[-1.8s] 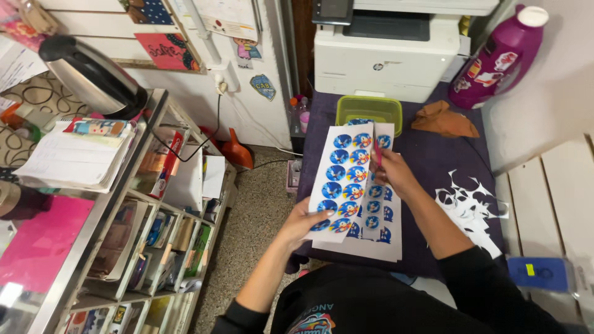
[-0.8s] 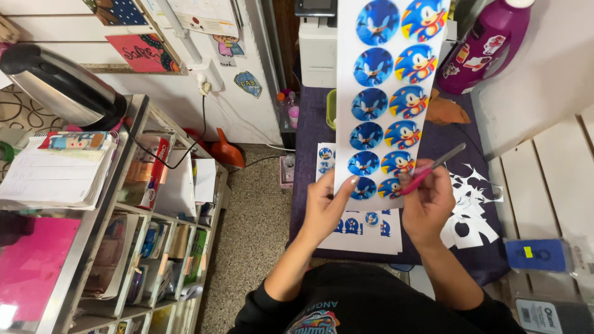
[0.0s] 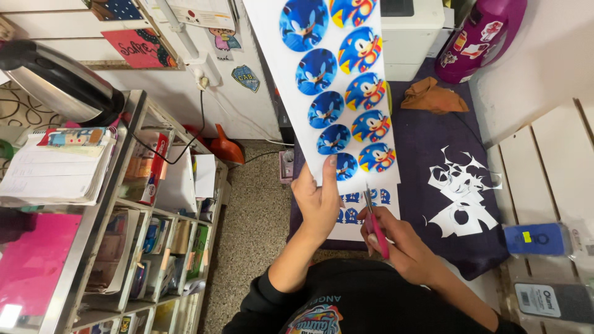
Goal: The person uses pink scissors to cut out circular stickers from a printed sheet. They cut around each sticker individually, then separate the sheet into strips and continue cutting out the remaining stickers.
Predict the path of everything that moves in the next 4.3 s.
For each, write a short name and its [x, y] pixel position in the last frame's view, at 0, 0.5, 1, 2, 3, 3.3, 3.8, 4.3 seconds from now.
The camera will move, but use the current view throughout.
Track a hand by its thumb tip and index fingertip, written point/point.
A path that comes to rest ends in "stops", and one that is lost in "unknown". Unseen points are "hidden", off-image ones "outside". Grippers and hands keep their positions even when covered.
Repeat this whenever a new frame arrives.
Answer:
pink scissors: [374, 221] [373, 215] [378, 214] [384, 213] [393, 208] stops
sheet of round blue stickers: [339, 93] [338, 93] [361, 93] [373, 101] [360, 98] [363, 100] [384, 109] [380, 110]
left hand: [330, 162]/[331, 149] [331, 164]/[331, 152] [344, 167]/[345, 158] [354, 173]/[354, 162] [347, 162]/[352, 180] [349, 166]/[354, 184] [365, 176]/[372, 193] [365, 184]/[368, 175]
right hand: [369, 237]/[357, 224] [371, 228]/[359, 220] [373, 226]/[362, 220] [381, 221]/[371, 219] [398, 224]/[372, 199] [396, 233]/[372, 209] [386, 218]/[370, 194] [387, 223]/[375, 204]

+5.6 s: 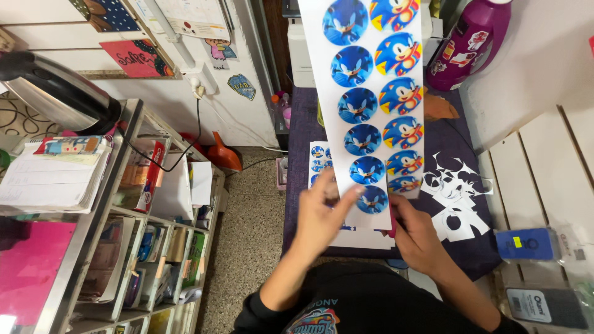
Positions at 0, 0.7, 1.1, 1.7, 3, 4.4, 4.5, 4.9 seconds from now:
sheet of round blue stickers: [374, 116] [374, 134] [377, 139] [382, 144] [383, 169] [389, 184] stops
left hand: [361, 189]/[353, 177] [366, 175]/[339, 146] [368, 181]/[344, 151] [372, 187]/[350, 154] [374, 182]/[340, 141] [384, 194]/[348, 153] [384, 193]/[347, 154] [391, 184]/[347, 138]

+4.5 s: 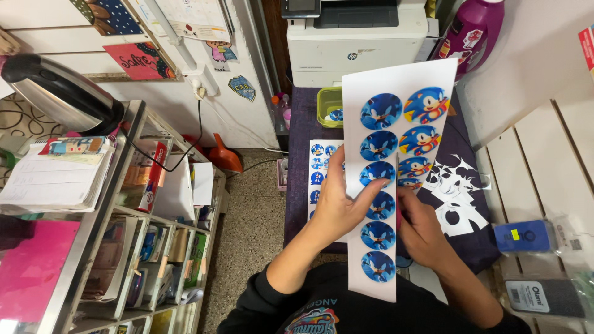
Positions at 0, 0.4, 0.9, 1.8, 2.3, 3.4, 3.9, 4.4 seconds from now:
pink scissors: [398, 199] [400, 200] [397, 191] [395, 181] [391, 165] [399, 162] [398, 149] [400, 148]
sheet of round blue stickers: [388, 173] [388, 174] [384, 176] [383, 177] [378, 176] [382, 188] [384, 191] [384, 193]
left hand: [384, 182]/[347, 145] [390, 172]/[346, 130] [378, 141]/[341, 98] [377, 145]/[343, 104] [372, 122]/[333, 83] [382, 130]/[350, 89] [384, 135]/[353, 95] [389, 138]/[358, 98]
right hand: [394, 212]/[383, 195] [397, 205]/[385, 189] [392, 200]/[380, 184] [390, 189]/[377, 177] [387, 182]/[376, 170] [394, 175]/[385, 161] [395, 167]/[384, 156] [394, 162]/[384, 151]

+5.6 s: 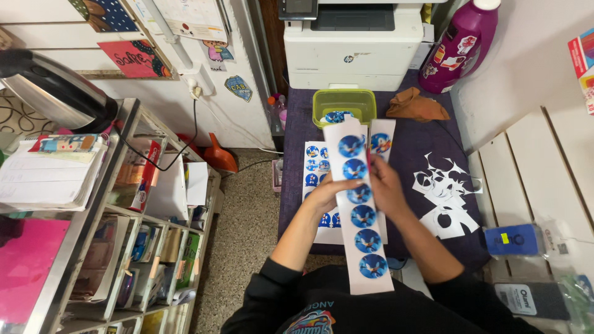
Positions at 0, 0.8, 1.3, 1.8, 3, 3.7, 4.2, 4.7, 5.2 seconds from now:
pink scissors: [368, 156] [384, 160] [372, 146] [375, 138] [427, 137] [406, 147] [406, 150] [392, 199] [395, 196]
sheet of round blue stickers: [359, 204] [354, 182] [355, 178] [354, 185] [336, 182] [331, 179] [304, 173] [292, 165] [298, 167]
strip of blue and yellow Sonic stickers: [381, 148] [385, 164] stops
narrow strip of colorful Sonic stickers: [353, 122] [353, 122] [353, 122] [361, 120] [398, 139] stops
left hand: [361, 185]/[362, 164] [357, 162]/[350, 151] [349, 150]/[339, 150] [352, 149]/[350, 150] [338, 146]/[343, 144] [345, 172]/[341, 160] [345, 173]/[344, 189] [339, 159]/[344, 174] [338, 154]/[339, 186]
right hand: [364, 169]/[358, 159] [376, 166]/[384, 158] [368, 152]/[374, 146] [367, 140]/[374, 140] [417, 143]/[421, 142] [394, 159]/[406, 141] [391, 158]/[407, 142] [384, 205]/[376, 193] [390, 206]/[381, 197]

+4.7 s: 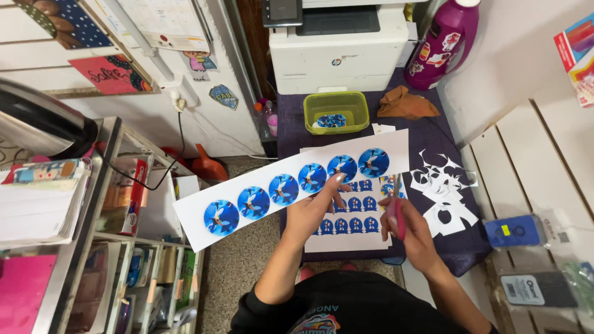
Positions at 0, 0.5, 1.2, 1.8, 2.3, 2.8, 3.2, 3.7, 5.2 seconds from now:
pink scissors: [398, 210] [401, 207] [456, 205] [476, 209] [449, 210] [422, 217] [387, 214] [382, 210] [377, 205]
sheet of round blue stickers: [295, 186] [302, 187] [369, 176] [391, 184] [386, 187] [329, 188] [306, 213] [304, 208] [309, 210]
left hand: [344, 177]/[349, 189] [342, 171]/[346, 203] [415, 172]/[412, 193] [427, 190]/[424, 207] [413, 192]/[410, 204] [382, 171]/[392, 194] [358, 188]/[369, 206] [354, 184]/[363, 205] [362, 197]/[360, 216]
right hand: [391, 217]/[381, 204] [397, 217]/[387, 208] [450, 216]/[441, 206] [469, 215]/[456, 209] [443, 213]/[437, 217] [418, 228]/[404, 215] [385, 226]/[370, 217] [378, 221]/[367, 214] [373, 216]/[362, 213]

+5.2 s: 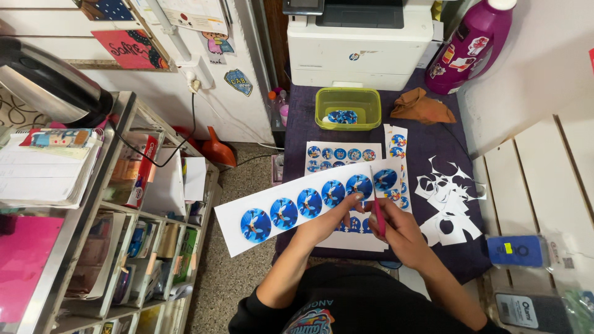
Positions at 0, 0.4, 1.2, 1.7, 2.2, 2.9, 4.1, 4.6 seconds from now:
pink scissors: [378, 206] [370, 204] [361, 221] [381, 220] [382, 215] [376, 205] [376, 200] [368, 203]
sheet of round blue stickers: [308, 203] [312, 197] [279, 189] [322, 194] [325, 190] [326, 182] [331, 187] [311, 190]
single blue sticker piece: hidden [378, 185] [343, 199] stops
single blue sticker piece: hidden hidden hidden hidden hidden hidden [384, 180] [363, 196]
left hand: [363, 196]/[359, 215] [354, 197]/[346, 204] [294, 195]/[303, 195] [338, 192]/[343, 191] [348, 184]/[351, 188] [343, 180]/[351, 190] [349, 190]/[350, 188] [322, 189]/[320, 189]
right hand: [372, 217]/[362, 212] [366, 211]/[358, 210] [361, 229]/[352, 222] [377, 232]/[374, 239] [378, 224]/[366, 217] [371, 212]/[362, 206] [370, 204]/[363, 206] [364, 208]/[361, 210]

